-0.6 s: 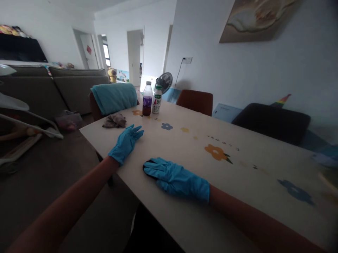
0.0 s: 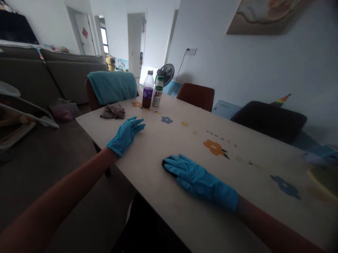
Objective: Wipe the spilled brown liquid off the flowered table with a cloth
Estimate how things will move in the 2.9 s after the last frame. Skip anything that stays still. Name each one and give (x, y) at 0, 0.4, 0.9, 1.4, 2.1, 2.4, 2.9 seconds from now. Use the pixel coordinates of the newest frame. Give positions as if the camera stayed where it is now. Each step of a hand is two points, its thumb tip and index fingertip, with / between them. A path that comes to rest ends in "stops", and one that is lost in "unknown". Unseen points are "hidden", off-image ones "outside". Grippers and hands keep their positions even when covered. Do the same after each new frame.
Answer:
small dark wiping cloth: (167, 167) (182, 124) (152, 124) hidden hidden hidden hidden
left hand: (136, 121)/(137, 118) (136, 121)/(138, 117) (132, 116)/(132, 114) (119, 114)/(118, 111) (122, 113)/(121, 112) stops
right hand: (175, 179)/(162, 166) (182, 128)/(180, 122) (151, 129)/(148, 122) (120, 138)/(126, 130) (165, 182)/(168, 163) (252, 220)/(251, 200) (185, 158)/(188, 152)

